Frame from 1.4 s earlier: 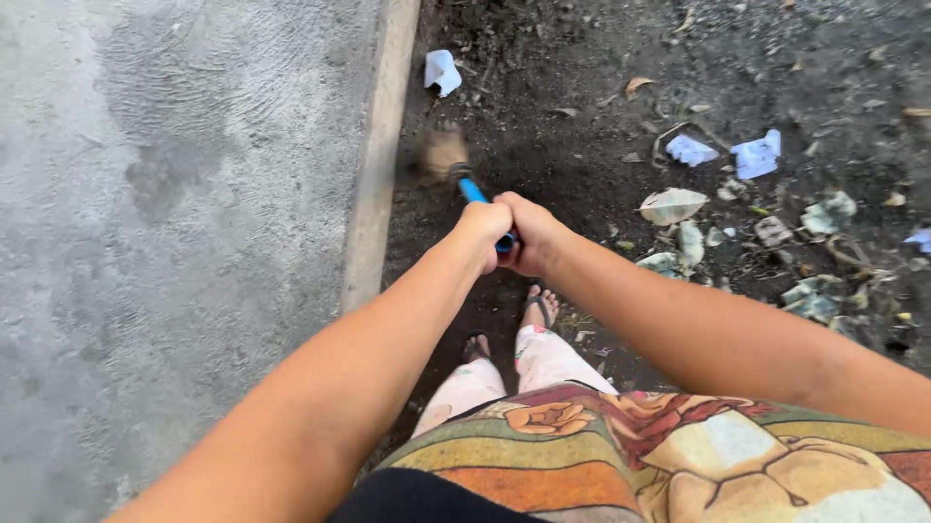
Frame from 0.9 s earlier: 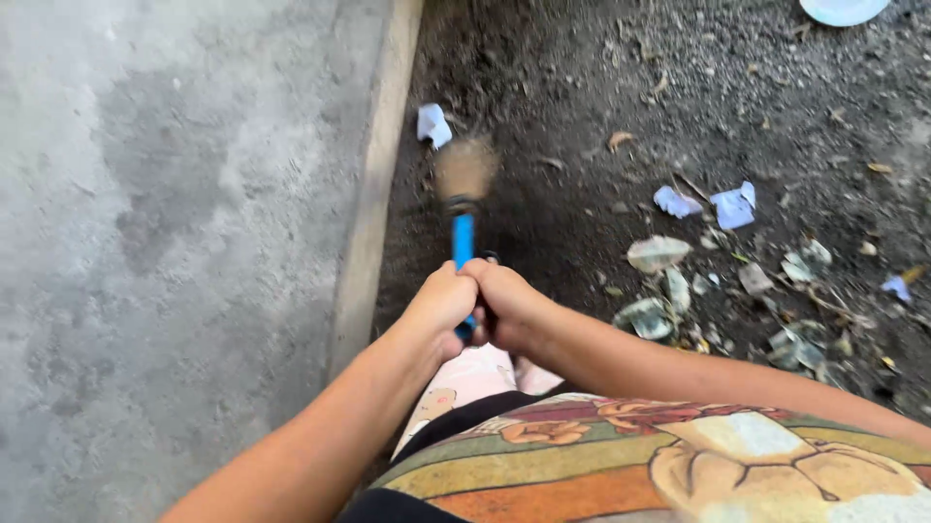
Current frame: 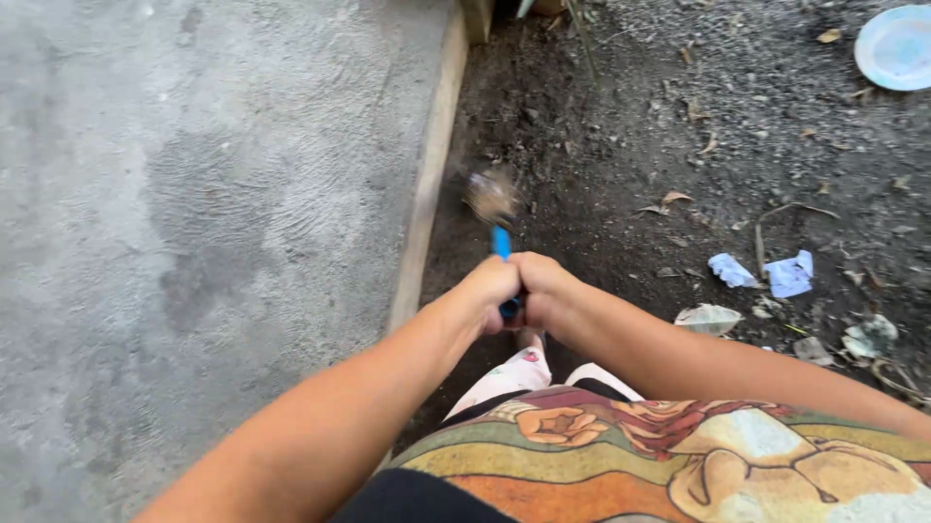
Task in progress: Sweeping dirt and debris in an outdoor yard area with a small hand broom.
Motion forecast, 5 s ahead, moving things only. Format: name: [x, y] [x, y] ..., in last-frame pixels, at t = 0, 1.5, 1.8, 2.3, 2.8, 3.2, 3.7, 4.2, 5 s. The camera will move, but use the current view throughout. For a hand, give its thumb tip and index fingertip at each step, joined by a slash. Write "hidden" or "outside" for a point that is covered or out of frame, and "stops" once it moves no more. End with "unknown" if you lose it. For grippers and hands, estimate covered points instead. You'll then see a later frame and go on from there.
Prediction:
blue-handled stick broom: [499, 232] [617, 205] [535, 140] [773, 104] [788, 107] outside outside outside outside
left hand: [505, 273]/[505, 270] [550, 244]/[534, 248] [572, 182]/[573, 180] [706, 148]/[719, 154] [782, 150]/[802, 154] [632, 46]/[635, 40] outside outside outside
right hand: [499, 262]/[488, 275] [535, 231]/[532, 242] [557, 159]/[554, 176] [700, 114]/[712, 137] [771, 119]/[779, 136] [626, 16]/[636, 31] outside outside outside

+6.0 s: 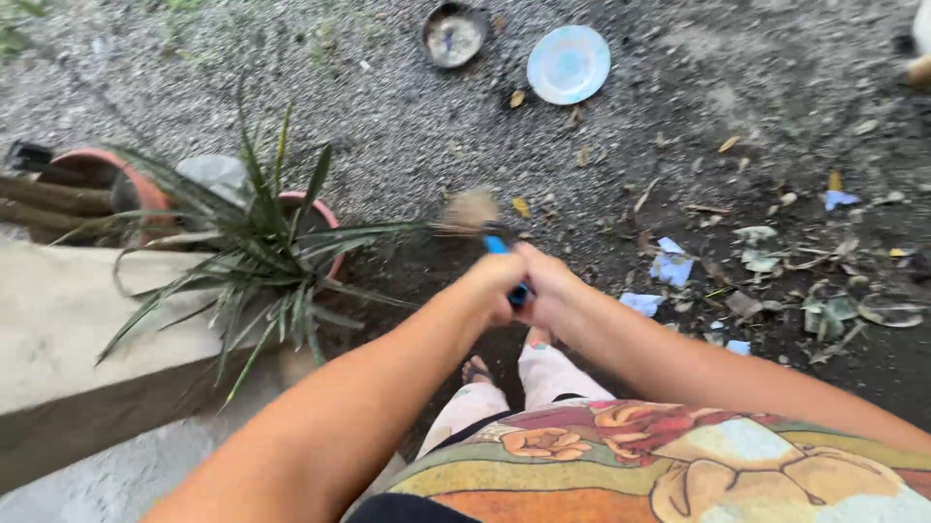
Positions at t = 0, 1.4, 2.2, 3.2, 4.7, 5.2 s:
blue-handled stick broom: [490, 241] [289, 95] [280, 51] [581, 75] [778, 144] outside
left hand: [526, 256]/[528, 268] [350, 114]/[350, 115] [336, 81]/[340, 85] [543, 117]/[540, 120] [768, 177]/[777, 187] outside
right hand: [507, 249]/[501, 264] [327, 89]/[321, 108] [312, 39]/[292, 52] [528, 89]/[523, 107] [805, 151]/[782, 168] outside

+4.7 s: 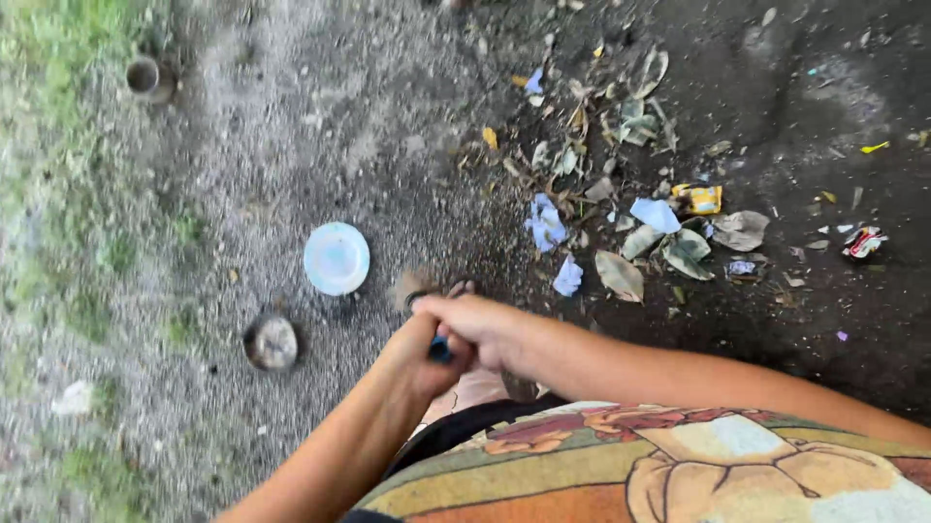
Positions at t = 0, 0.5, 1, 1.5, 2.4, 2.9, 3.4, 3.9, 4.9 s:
blue-handled stick broom: [420, 302] [480, 64] [420, 265] [511, 132] [525, 195] [521, 184] [428, 136] [327, 61] [553, 38]
pale blue-white paper scrap: [655, 215] [655, 215] [655, 215] [655, 215] [665, 107] [713, 117] stops
small crumpled lavender paper: [567, 275] [567, 275] [567, 275] [603, 36] stops
large crumpled lavender paper: [545, 224] [545, 224] [545, 224] [528, 31] outside stops
large pale oval leaf: [618, 275] [618, 275] [618, 275] [618, 275] [648, 25] [679, 23] stops
left hand: [450, 299]/[462, 294] [448, 157]/[452, 175] [462, 286]/[454, 284] [480, 202]/[475, 212] [477, 244]/[483, 234] [496, 205]/[497, 207] [463, 152]/[456, 141] [369, 91]/[362, 81] [528, 89]/[530, 91]
right hand: [429, 303]/[437, 320] [422, 135]/[418, 154] [459, 220]/[436, 239] [480, 182]/[471, 193] [480, 231]/[465, 232] [495, 187]/[490, 203] [467, 122]/[459, 133] [370, 44]/[343, 46] [534, 67]/[520, 68]

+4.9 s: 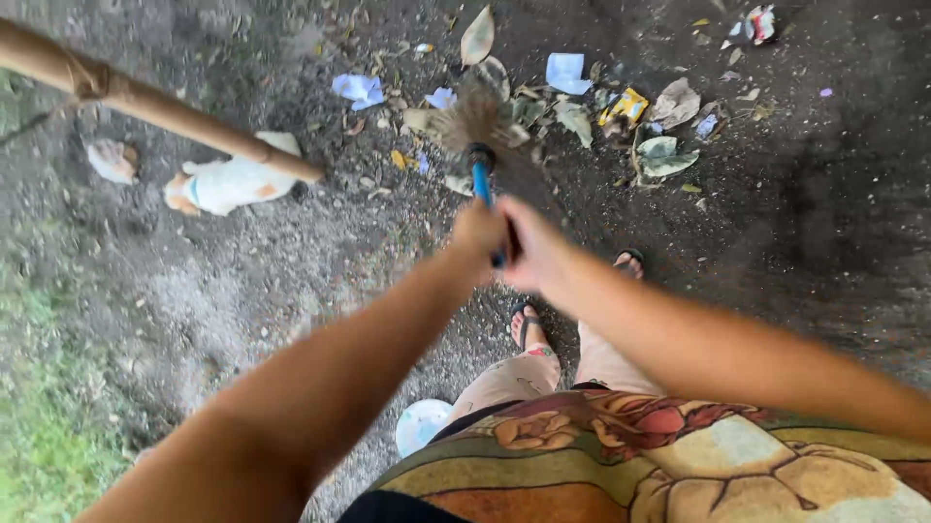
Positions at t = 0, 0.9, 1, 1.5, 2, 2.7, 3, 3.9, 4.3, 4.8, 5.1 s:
blue-handled stick broom: [480, 167] [653, 101] [737, 109] [723, 57] outside outside outside outside outside outside outside
yellow snack wrapper: [628, 106] [628, 106] [628, 106] outside outside stops
red and white wrapper: [761, 23] [761, 23] [761, 23] [761, 23] [761, 23] [761, 23] [761, 23] [761, 23] [761, 23] outside outside
crumpled grey-brown leaf: [675, 102] [675, 102] [675, 102] [675, 102] [675, 102] outside outside stops
left hand: [495, 212]/[495, 211] [694, 179]/[673, 148] [762, 191]/[745, 155] [726, 101]/[732, 99] [890, 77]/[894, 78] outside outside outside outside outside outside
right hand: [495, 202]/[487, 213] [694, 162]/[702, 180] [767, 161]/[794, 186] [739, 79]/[753, 96] [902, 59]/[926, 73] outside outside outside outside outside outside

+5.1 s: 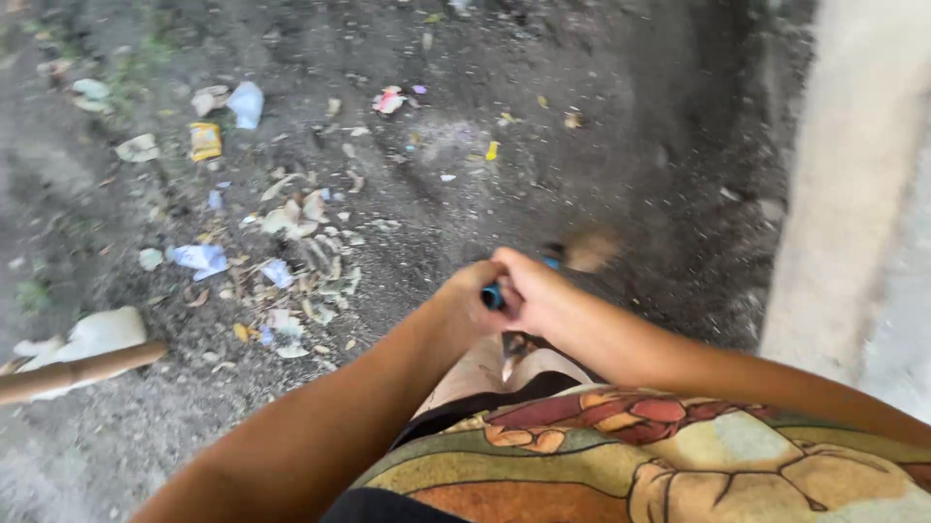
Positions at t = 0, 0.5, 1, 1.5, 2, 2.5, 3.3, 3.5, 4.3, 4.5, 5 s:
blue-handled stick broom: [551, 259] [425, 162] [429, 111] [614, 26] outside outside outside outside outside outside outside
red and white wrapper: [388, 100] [400, 97] [400, 97] [400, 97] [400, 97] outside [213, 144] stops
left hand: [498, 270]/[495, 273] [435, 207]/[434, 194] [455, 139]/[456, 138] [591, 53]/[593, 51] outside outside outside outside outside outside outside
right hand: [496, 263]/[511, 271] [417, 188]/[428, 204] [442, 129]/[459, 131] [580, 18]/[587, 21] outside outside outside outside outside outside outside

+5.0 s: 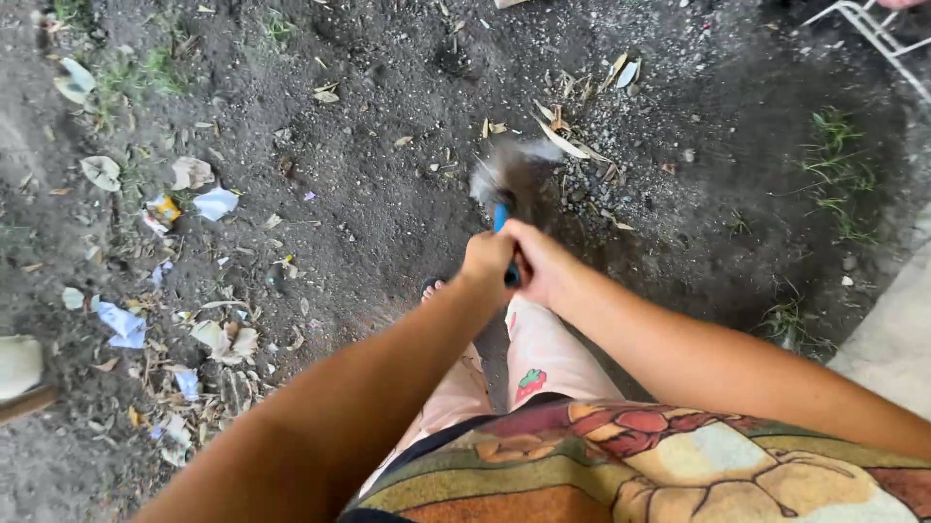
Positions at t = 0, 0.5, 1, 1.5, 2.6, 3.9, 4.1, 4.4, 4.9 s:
blue-handled stick broom: [502, 211] [656, 219] [577, 171] [541, 141] [598, 101] [679, 19] [740, 11] [713, 10] outside
clear plastic strip: [502, 166] [346, 0] outside stops
left hand: [517, 242]/[520, 246] [628, 231]/[629, 238] [592, 237]/[591, 229] [558, 215]/[559, 193] [600, 158]/[603, 154] [705, 67]/[708, 63] [741, 67]/[742, 54] [691, 32]/[694, 34] outside
right hand: [502, 230]/[516, 242] [623, 215]/[630, 231] [599, 213]/[593, 230] [556, 189]/[558, 207] [601, 144]/[600, 164] [696, 66]/[697, 74] [746, 50]/[749, 62] [682, 15]/[701, 21] outside

